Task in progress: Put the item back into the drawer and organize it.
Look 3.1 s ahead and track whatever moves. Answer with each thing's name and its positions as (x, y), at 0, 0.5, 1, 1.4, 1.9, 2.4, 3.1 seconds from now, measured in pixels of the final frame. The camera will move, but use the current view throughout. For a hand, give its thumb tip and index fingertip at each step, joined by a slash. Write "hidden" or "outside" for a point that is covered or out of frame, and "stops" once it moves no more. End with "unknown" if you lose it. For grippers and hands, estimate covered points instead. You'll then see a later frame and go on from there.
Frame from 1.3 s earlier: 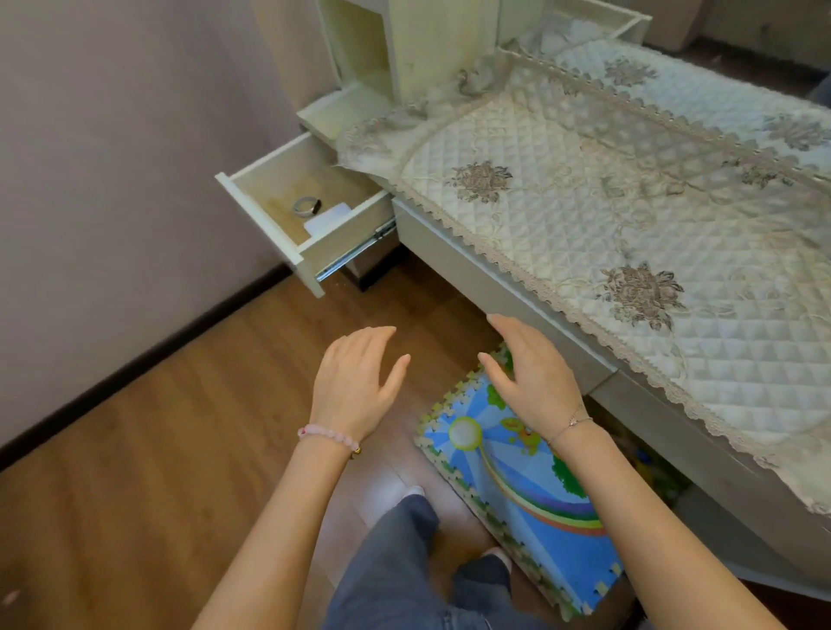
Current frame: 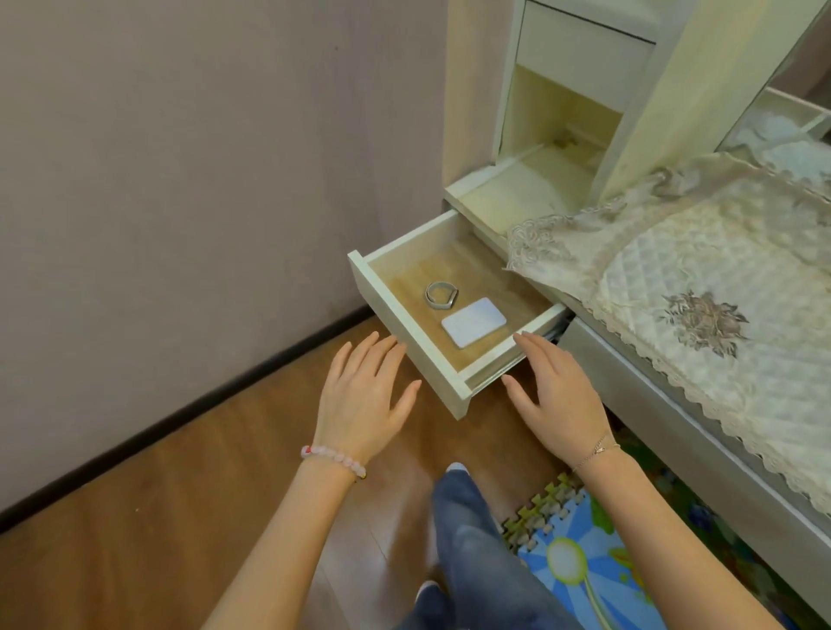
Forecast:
white wooden drawer: (452, 305) (452, 305) (452, 305) (452, 305) (446, 300) (473, 286) (483, 273)
left hand: (413, 379)/(397, 350) (448, 276)/(435, 261) (443, 253)/(437, 244) (371, 274)/(361, 287) (370, 279)/(386, 309) (411, 256)/(428, 285) (454, 234)/(471, 259)
right hand: (504, 374)/(517, 335) (519, 275)/(528, 259) (515, 260)/(530, 251) (500, 271)/(520, 256) (495, 292)/(518, 274) (547, 276)/(571, 260) (548, 263)/(562, 256)

